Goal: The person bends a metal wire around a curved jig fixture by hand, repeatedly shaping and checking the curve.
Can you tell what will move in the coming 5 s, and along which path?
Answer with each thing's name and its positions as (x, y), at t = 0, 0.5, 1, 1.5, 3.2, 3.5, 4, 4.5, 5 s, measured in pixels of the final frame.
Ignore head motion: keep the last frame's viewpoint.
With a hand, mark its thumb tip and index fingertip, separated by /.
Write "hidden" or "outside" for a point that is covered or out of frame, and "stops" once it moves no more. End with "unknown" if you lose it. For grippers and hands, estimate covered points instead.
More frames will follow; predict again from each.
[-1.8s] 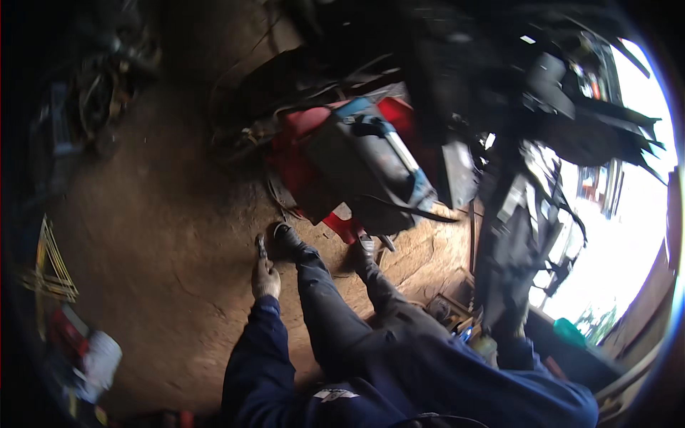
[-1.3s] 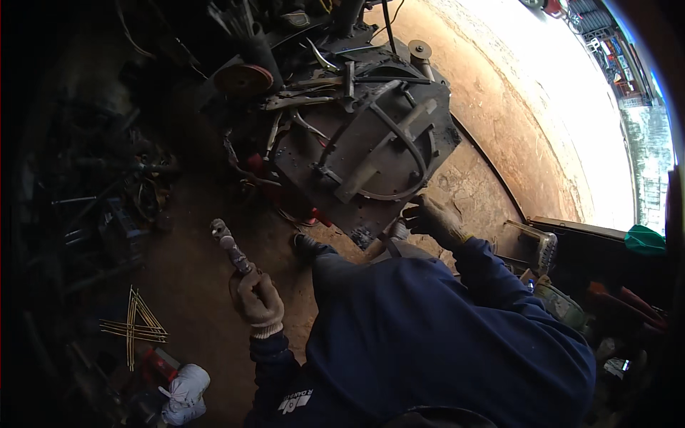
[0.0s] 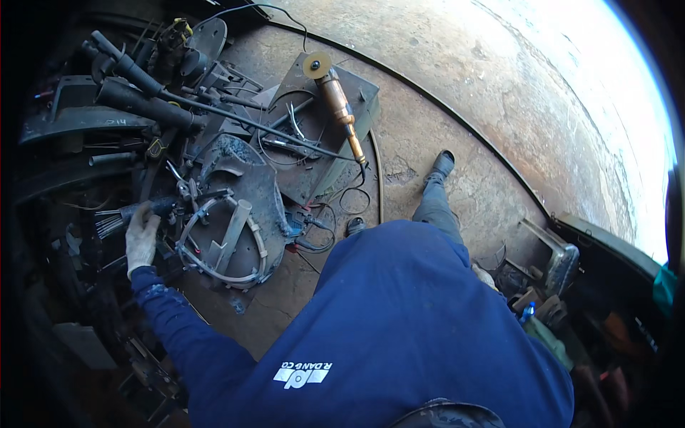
copper-colored metal wire: hidden hidden hidden hidden hidden (232, 93) (219, 65) (177, 24) (151, 9)
left hand: (154, 217)/(147, 205) (340, 115)/(329, 106) (328, 13)/(316, 18) outside (147, 55)/(140, 65) (141, 50)/(135, 64) (151, 56)/(143, 60) (187, 13)/(177, 17) outside
right hand: (473, 260)/(472, 266) (544, 81)/(546, 88) (501, 61)/(502, 60) outside (237, 90)/(240, 89) (238, 87)/(248, 85) (239, 24)/(245, 24) outside outside

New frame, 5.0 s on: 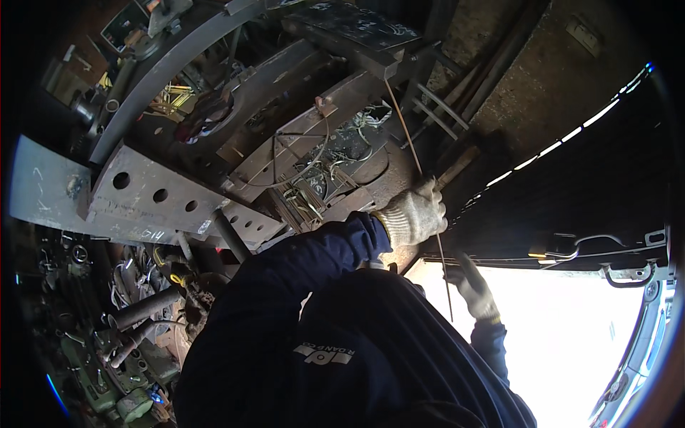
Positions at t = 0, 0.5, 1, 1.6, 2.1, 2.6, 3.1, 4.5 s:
copper-colored metal wire: (424, 187) (378, 160) (373, 149) (361, 142) (361, 143) (360, 145) (364, 148) (342, 166)
left hand: (430, 226)/(430, 221) (316, 164)/(317, 131) (258, 144)/(244, 139) (255, 145)/(248, 142) stops
right hand: (465, 283)/(460, 252) (425, 218)/(419, 204) (428, 210)/(420, 195) (415, 199)/(407, 187) (413, 197)/(404, 189) (412, 188)/(394, 191) (405, 195)/(391, 194) (351, 197)/(333, 200)

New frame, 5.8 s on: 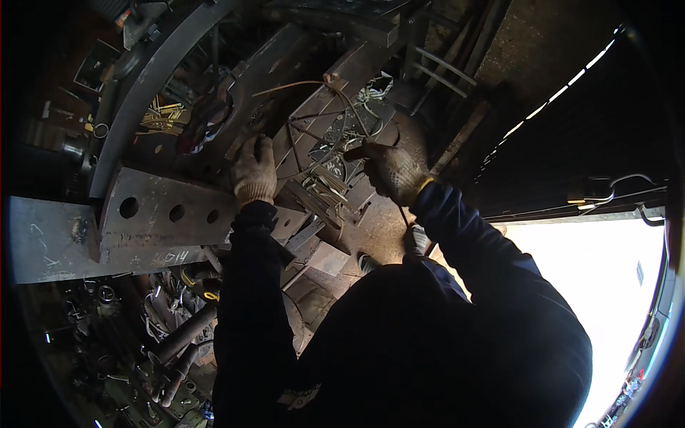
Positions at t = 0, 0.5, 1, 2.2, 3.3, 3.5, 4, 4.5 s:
copper-colored metal wire: (362, 123) (352, 113) (343, 98) (343, 96) (408, 167) (420, 182) (392, 177) (384, 169)
left hand: (265, 137)/(258, 136) (270, 135)/(263, 135) (266, 138)/(258, 139) (269, 140)/(262, 142) (380, 186)/(393, 153) (390, 154)/(400, 111) (396, 184)/(383, 169) (387, 180)/(375, 182)
right hand: (367, 141)/(348, 159) (345, 139)/(331, 146) (356, 124)/(340, 142) (348, 117)/(334, 128) (412, 175)/(404, 147) (406, 166)/(396, 155) (390, 138)/(374, 151) (385, 137)/(369, 152)

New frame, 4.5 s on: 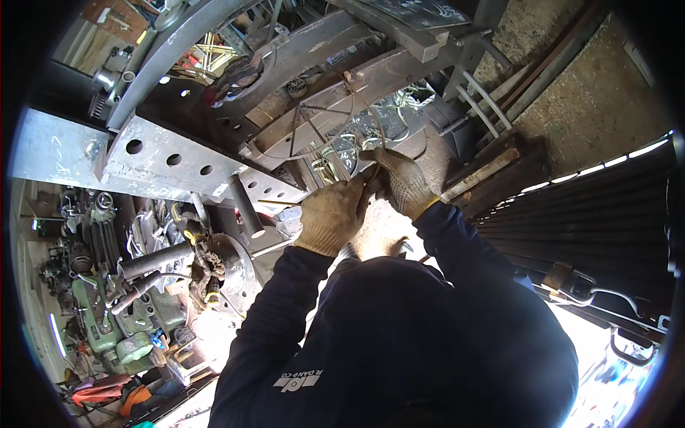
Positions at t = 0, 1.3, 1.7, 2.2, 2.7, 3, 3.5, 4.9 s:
copper-colored metal wire: (370, 180) (364, 176) (353, 167) (344, 150) (351, 142) (348, 140) (353, 142) (347, 131)
left hand: (368, 192)/(356, 189) (355, 191)/(352, 179) (344, 183)/(341, 174) (329, 168)/(327, 156) (344, 163)/(342, 150) (334, 163)/(335, 138) (341, 168)/(343, 151) (324, 150)/(325, 139)
right hand: (382, 149)/(364, 159) (392, 105)/(349, 114) (375, 99)/(339, 110) (380, 104)/(347, 109) (375, 90)/(349, 90) (378, 95)/(340, 105) (378, 97)/(337, 103) (362, 112)/(346, 117)

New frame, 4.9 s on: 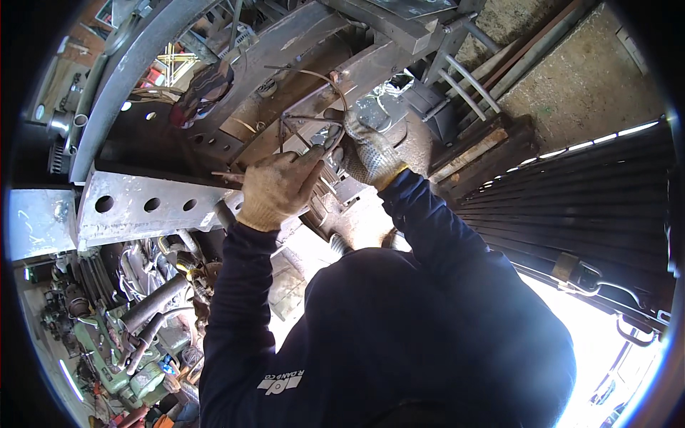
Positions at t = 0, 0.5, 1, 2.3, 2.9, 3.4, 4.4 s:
copper-colored metal wire: (338, 139) (344, 141) (337, 136) outside outside (407, 179) (357, 192)
left hand: (317, 165)/(317, 152) (333, 167)/(332, 151) (323, 158)/(323, 146) (156, 112)/(221, 79) (263, 191)/(259, 146) (287, 222)/(298, 206) (261, 198)/(261, 180)
right hand: (352, 114)/(334, 122) (355, 110)/(337, 119) (350, 108)/(333, 112) (446, 91)/(417, 94) (474, 105)/(443, 100) (448, 88)/(422, 88) (360, 101)/(361, 109)

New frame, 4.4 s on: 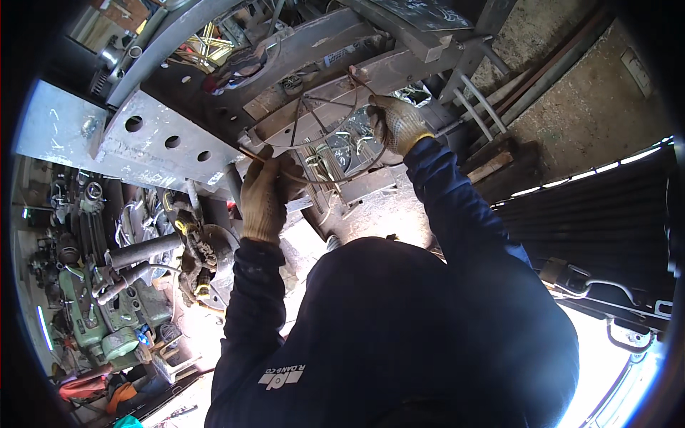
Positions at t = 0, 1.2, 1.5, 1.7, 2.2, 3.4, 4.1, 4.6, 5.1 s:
copper-colored metal wire: (358, 174) (343, 156) (342, 154) (342, 152) (339, 145) (339, 150) (338, 146) (336, 134) (336, 140)
left hand: (270, 160)/(273, 148) (261, 148)/(270, 143) (261, 143)/(270, 137) (257, 139)/(267, 135) (244, 127)/(253, 124) (250, 132)/(259, 132) (251, 126)/(255, 127) (248, 95)/(256, 101) (247, 122)/(252, 122)
right hand: (374, 97)/(373, 103) (376, 109)/(369, 108) (374, 109)/(367, 109) (374, 106)/(367, 111) (367, 106)/(360, 115) (369, 114)/(350, 115) (366, 115)/(349, 115) (357, 117)/(347, 119) (368, 109)/(344, 116)

